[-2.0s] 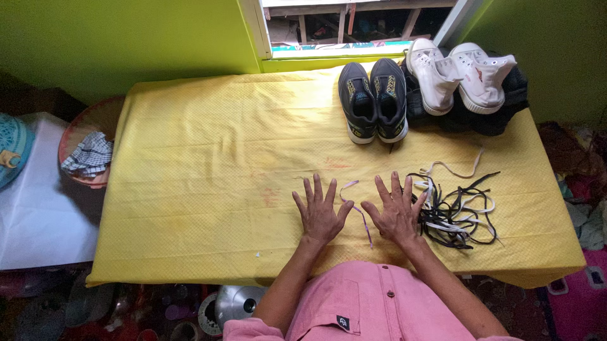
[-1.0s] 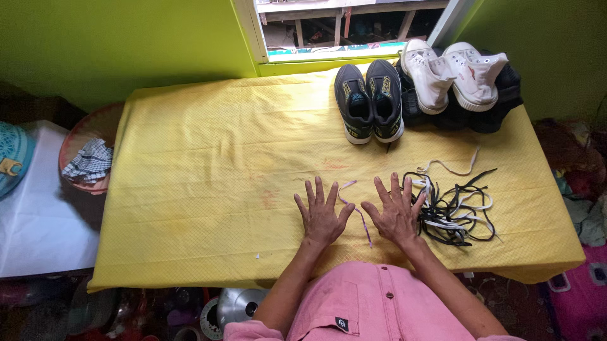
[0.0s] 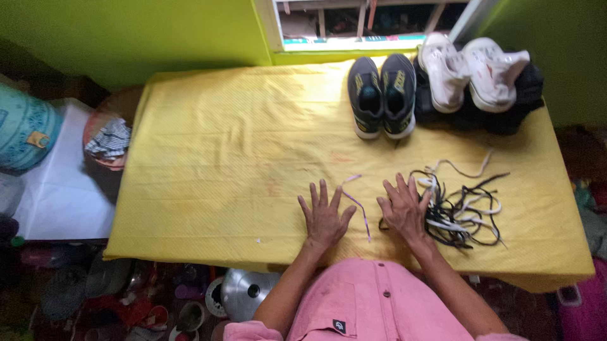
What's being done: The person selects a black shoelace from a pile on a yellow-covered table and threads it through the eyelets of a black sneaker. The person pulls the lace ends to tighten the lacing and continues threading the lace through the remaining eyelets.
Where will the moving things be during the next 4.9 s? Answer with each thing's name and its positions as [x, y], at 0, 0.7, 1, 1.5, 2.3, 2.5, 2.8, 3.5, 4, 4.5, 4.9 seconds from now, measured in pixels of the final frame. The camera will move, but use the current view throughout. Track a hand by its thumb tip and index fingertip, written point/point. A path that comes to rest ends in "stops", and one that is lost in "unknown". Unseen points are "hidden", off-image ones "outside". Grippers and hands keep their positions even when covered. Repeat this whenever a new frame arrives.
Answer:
black shoelace: hidden hidden [408, 188] [380, 185] [398, 185] [401, 181] [398, 169] [393, 159] [405, 167] [428, 158] [513, 168]
white shoelaces: [453, 208] [499, 194] [555, 207] stops
left hand: [354, 209]/[338, 187] [390, 212]/[385, 188] [390, 203]/[392, 182] [343, 178]/[332, 164] [376, 190]/[361, 163] [398, 191]/[387, 163] [355, 171]/[343, 153] [255, 175]/[250, 173] [389, 183]/[388, 166] [401, 187]/[398, 162] [393, 205]/[397, 182]
right hand: [379, 200]/[385, 181] [428, 185]/[423, 175] [413, 195]/[411, 186] [410, 195]/[408, 191] [416, 175]/[406, 168] [414, 182]/[406, 172] [439, 170]/[434, 162] [502, 147]/[502, 141] [425, 176]/[418, 157] [447, 159]/[443, 153] [517, 146]/[516, 137]

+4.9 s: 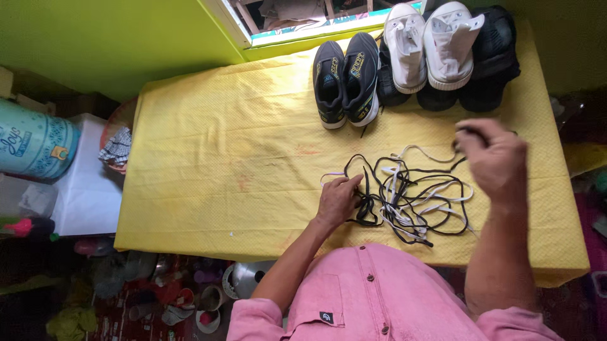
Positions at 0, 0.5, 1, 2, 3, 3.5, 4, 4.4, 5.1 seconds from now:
black shoelace: [364, 204] [361, 201] [355, 200] [338, 202] [307, 204] [307, 204] [307, 204] [307, 204] [350, 191]
left hand: [359, 198]/[360, 176] [351, 179]/[347, 154] [350, 177]/[349, 151] [319, 168]/[320, 164] [323, 174]/[325, 169] [381, 200]/[374, 160] [365, 168]/[367, 160] [369, 172]/[368, 153] [344, 181]/[336, 155]
right hand: [462, 134]/[460, 125] [367, 195]/[370, 177] [360, 184]/[359, 179] [436, 140]/[453, 112] [510, 125]/[508, 134] [432, 156]/[430, 153] [454, 162]/[460, 146] [414, 159]/[410, 152] [412, 166]/[414, 152]

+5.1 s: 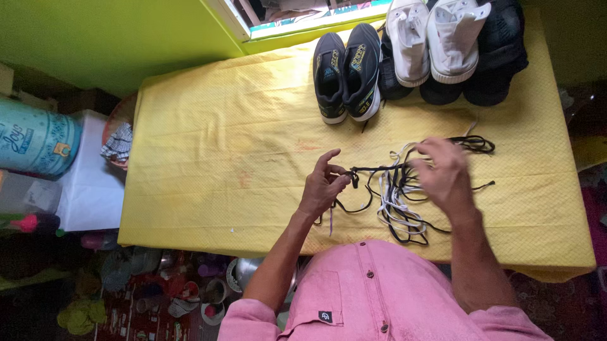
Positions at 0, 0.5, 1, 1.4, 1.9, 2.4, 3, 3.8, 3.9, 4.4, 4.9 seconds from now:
black shoelace: [351, 189] [344, 193] [356, 163] [323, 152] [305, 173] [317, 182] [327, 184] stops
black shoelace: hidden hidden hidden hidden hidden hidden [402, 218] [402, 218] [402, 218] [393, 207] [366, 162]
white shoelaces: [400, 201] [400, 201] [400, 201] [400, 201] [400, 201] [400, 201] [400, 201] [410, 179] [410, 171] [428, 172] [429, 183]
left hand: [346, 178]/[338, 152] [341, 175]/[337, 152] [306, 176]/[304, 159] [276, 157]/[269, 147] [368, 191]/[359, 155] [294, 192]/[297, 186] [362, 208]/[364, 193] [378, 216]/[384, 207] [381, 217]/[397, 210] [356, 190]/[358, 185] [335, 168]/[339, 161]
right hand: [416, 162]/[418, 148] [377, 170]/[371, 171] [492, 124]/[487, 134] [497, 126]/[492, 133] [378, 183]/[377, 176] [394, 182]/[394, 175] [419, 170]/[422, 161] [411, 171]/[417, 174] [416, 165]/[422, 167] [442, 159]/[448, 162] [385, 179]/[390, 150]

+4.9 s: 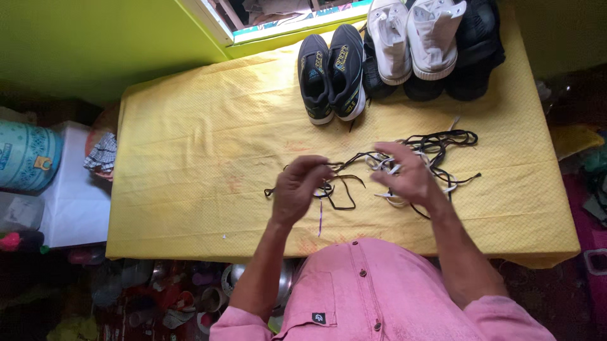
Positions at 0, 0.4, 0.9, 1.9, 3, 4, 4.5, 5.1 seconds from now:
black shoelace: [446, 139] [446, 139] [446, 139] [446, 139] [446, 139] [422, 147] [352, 156] [310, 149]
black shoelace: [351, 162] [312, 152] [335, 149] [338, 145] [382, 184] hidden hidden hidden
left hand: [322, 169]/[326, 161] [240, 147]/[240, 143] [208, 163]/[210, 163] [247, 149]/[251, 149] [377, 203]/[386, 194] [358, 167]/[357, 148] [311, 166]/[298, 140] [160, 163]/[146, 161]
right hand: [374, 177]/[377, 148] [386, 165]/[380, 165] [473, 136]/[471, 128] [436, 150]/[436, 142] [379, 217]/[366, 170] [461, 137]/[463, 126] [403, 157]/[415, 124] [447, 142]/[441, 137]

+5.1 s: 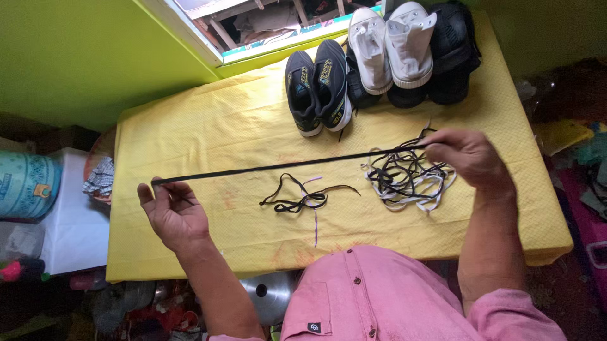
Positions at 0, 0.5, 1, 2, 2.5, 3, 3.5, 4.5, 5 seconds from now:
black shoelace: [299, 164] [353, 159] [369, 179] [350, 171] [335, 173] [337, 155] [339, 186] [340, 157] [328, 156]
left hand: [155, 186]/[140, 185] [207, 172]/[197, 169] [370, 191]/[373, 168] [297, 158]/[303, 153] [324, 176]/[324, 164] [248, 164]/[248, 153] [296, 181]/[300, 169] [339, 165]/[331, 148] [331, 164]/[329, 155]
right hand: [431, 149]/[426, 145] [518, 130]/[521, 132] [379, 182]/[376, 169] [425, 157]/[424, 149] [351, 176]/[347, 168] [425, 120]/[422, 123] [404, 149]/[400, 147] [359, 164]/[343, 138] [355, 172]/[334, 152]

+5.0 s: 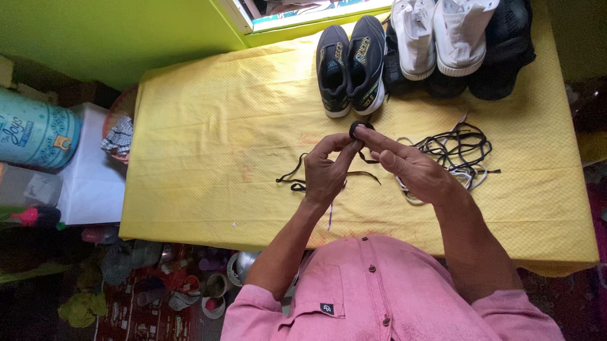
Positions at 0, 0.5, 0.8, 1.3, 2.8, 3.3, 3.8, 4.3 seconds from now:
black shoelace: [360, 134] [365, 155] [338, 142] [321, 163] [326, 165] [326, 165] [326, 165] hidden
black shoelace: hidden hidden hidden hidden [348, 135] [292, 118] [342, 139] [372, 157]
black shoelace: [457, 150] [457, 150] [457, 150] [450, 148] [484, 149] [486, 149] [451, 139] [482, 154]
left hand: [359, 145]/[357, 135] [354, 142]/[351, 135] [301, 134]/[299, 128] [322, 178]/[318, 172] [297, 132]/[300, 129] [227, 103]/[226, 100] [291, 123]/[293, 117] [355, 140]/[353, 113]
right hand: [385, 155]/[363, 132] [394, 151]/[361, 132] [461, 126]/[433, 111] [416, 181]/[419, 164] [580, 114]/[564, 128] [605, 120]/[591, 124] [476, 141]/[483, 129] [347, 196]/[333, 177]

